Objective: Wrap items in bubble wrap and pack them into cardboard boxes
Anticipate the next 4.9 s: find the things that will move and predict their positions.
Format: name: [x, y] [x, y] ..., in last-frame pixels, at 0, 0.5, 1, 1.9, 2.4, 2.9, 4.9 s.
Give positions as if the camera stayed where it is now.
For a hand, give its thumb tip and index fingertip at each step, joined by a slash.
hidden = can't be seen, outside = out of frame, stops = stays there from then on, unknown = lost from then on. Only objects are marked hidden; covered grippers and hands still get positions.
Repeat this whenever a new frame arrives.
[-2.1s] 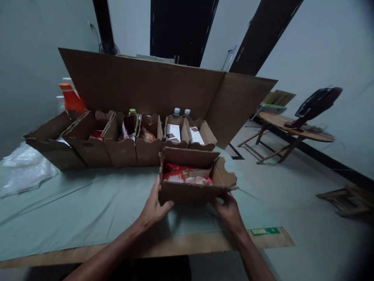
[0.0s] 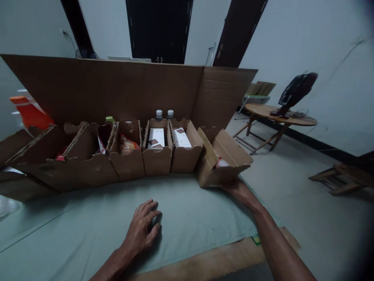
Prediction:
cardboard box with red snack packets: [221, 160] [209, 147] [202, 149] stops
cardboard box with white carton: [185, 146] [185, 146] [185, 146] [170, 209] [178, 234] [140, 192] [21, 205]
left hand: [156, 224]/[161, 215] [155, 226]/[162, 215] [154, 227]/[162, 215] [146, 212]/[152, 207] outside/[150, 250] [123, 207]/[121, 186] outside
right hand: [220, 184]/[220, 176] [212, 171]/[212, 168] [215, 172]/[214, 171] [187, 232]/[177, 221] [215, 181]/[211, 174] [168, 205]/[172, 187] unknown

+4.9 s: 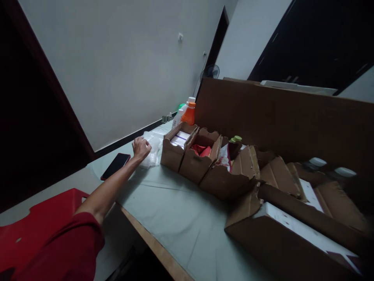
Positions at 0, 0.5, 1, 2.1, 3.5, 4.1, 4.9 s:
bubble wrap sheet: [150, 147] [151, 146] [174, 206] [174, 206] [174, 206] [174, 206] [189, 218]
bubble wrap sheet: hidden hidden hidden [148, 148] [178, 223] stops
bubble wrap sheet: hidden hidden hidden hidden [147, 145] [161, 192] [147, 183]
left hand: [148, 145]/[149, 145] [148, 144]/[149, 142] [173, 258]/[180, 249] [145, 151]/[141, 149] [147, 149]/[145, 142] [152, 201]/[154, 201] [135, 182]/[138, 183]

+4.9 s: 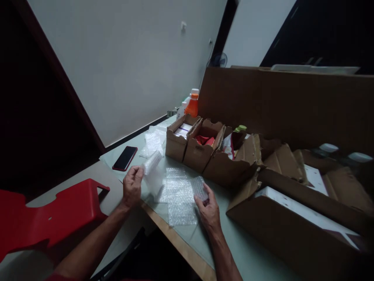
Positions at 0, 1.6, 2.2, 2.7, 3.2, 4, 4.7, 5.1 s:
bubble wrap sheet: [187, 190] hidden [188, 179] [197, 193] [212, 215] hidden hidden hidden
bubble wrap sheet: [181, 199] [181, 199] [181, 199] [183, 208] [185, 215] hidden hidden hidden
bubble wrap sheet: [153, 172] [181, 196] [181, 196] [181, 196] [180, 196] hidden hidden hidden
long bubble wrap strip: [155, 141] [155, 141] [155, 140] [158, 167] outside outside [239, 274] outside
left hand: [142, 167]/[144, 169] [163, 161]/[162, 157] [155, 150]/[153, 149] [170, 185]/[173, 187] [178, 200]/[196, 189] unknown

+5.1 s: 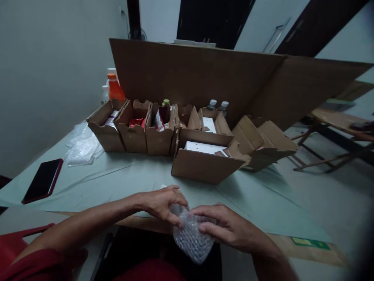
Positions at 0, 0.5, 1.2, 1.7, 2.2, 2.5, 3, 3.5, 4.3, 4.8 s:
cardboard box with white carton: [207, 158] [207, 158] [215, 159] stops
long bubble wrap strip: [190, 230] [191, 202] [199, 204] [188, 202] [186, 203] [179, 211] [168, 216] [167, 191] [164, 189] [164, 191]
left hand: [185, 231]/[188, 215] [159, 185]/[159, 176] [183, 176]/[182, 155] [165, 213]/[172, 197] [146, 198]/[143, 197] [141, 179]/[143, 175] [149, 230]/[162, 204] [158, 200]/[158, 181] [154, 206]/[158, 194] [155, 197]/[157, 187]
right hand: [201, 227]/[189, 216] [236, 201]/[231, 193] [232, 176]/[231, 172] [197, 210]/[192, 197] [224, 199]/[223, 197] [216, 231]/[211, 217] [180, 249]/[173, 243] [182, 217]/[180, 202] [173, 212]/[168, 204] [171, 208]/[167, 198]

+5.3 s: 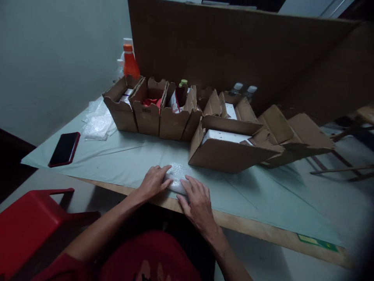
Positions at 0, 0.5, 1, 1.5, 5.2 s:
cardboard box with white carton: [231, 146] [231, 146] [231, 146] [227, 146] [297, 168]
long bubble wrap strip: [176, 178] [176, 186] [199, 190] [220, 131] hidden
left hand: [169, 179]/[171, 167] [175, 185]/[172, 176] [186, 179]/[184, 170] [197, 166]/[193, 146] [249, 230]/[261, 199]
right hand: [181, 192]/[179, 181] [184, 189]/[180, 183] [207, 191]/[206, 187] [228, 124]/[230, 129] unknown

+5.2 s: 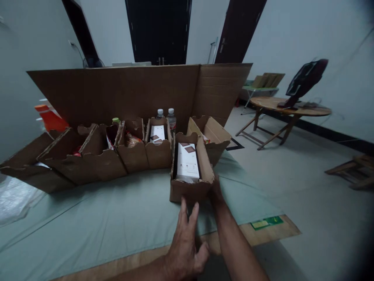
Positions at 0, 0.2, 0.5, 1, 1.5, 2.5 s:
cardboard box with white carton: [191, 169] [190, 158] [188, 146] [182, 141] stops
cardboard box with white carton: [158, 144] [158, 144] [158, 144] [158, 144] [155, 143] [176, 193]
left hand: [201, 246]/[197, 204] [202, 219]/[197, 186] [201, 190]/[196, 166] [140, 211]/[148, 199] [114, 204]/[120, 201] [146, 203]/[141, 182]

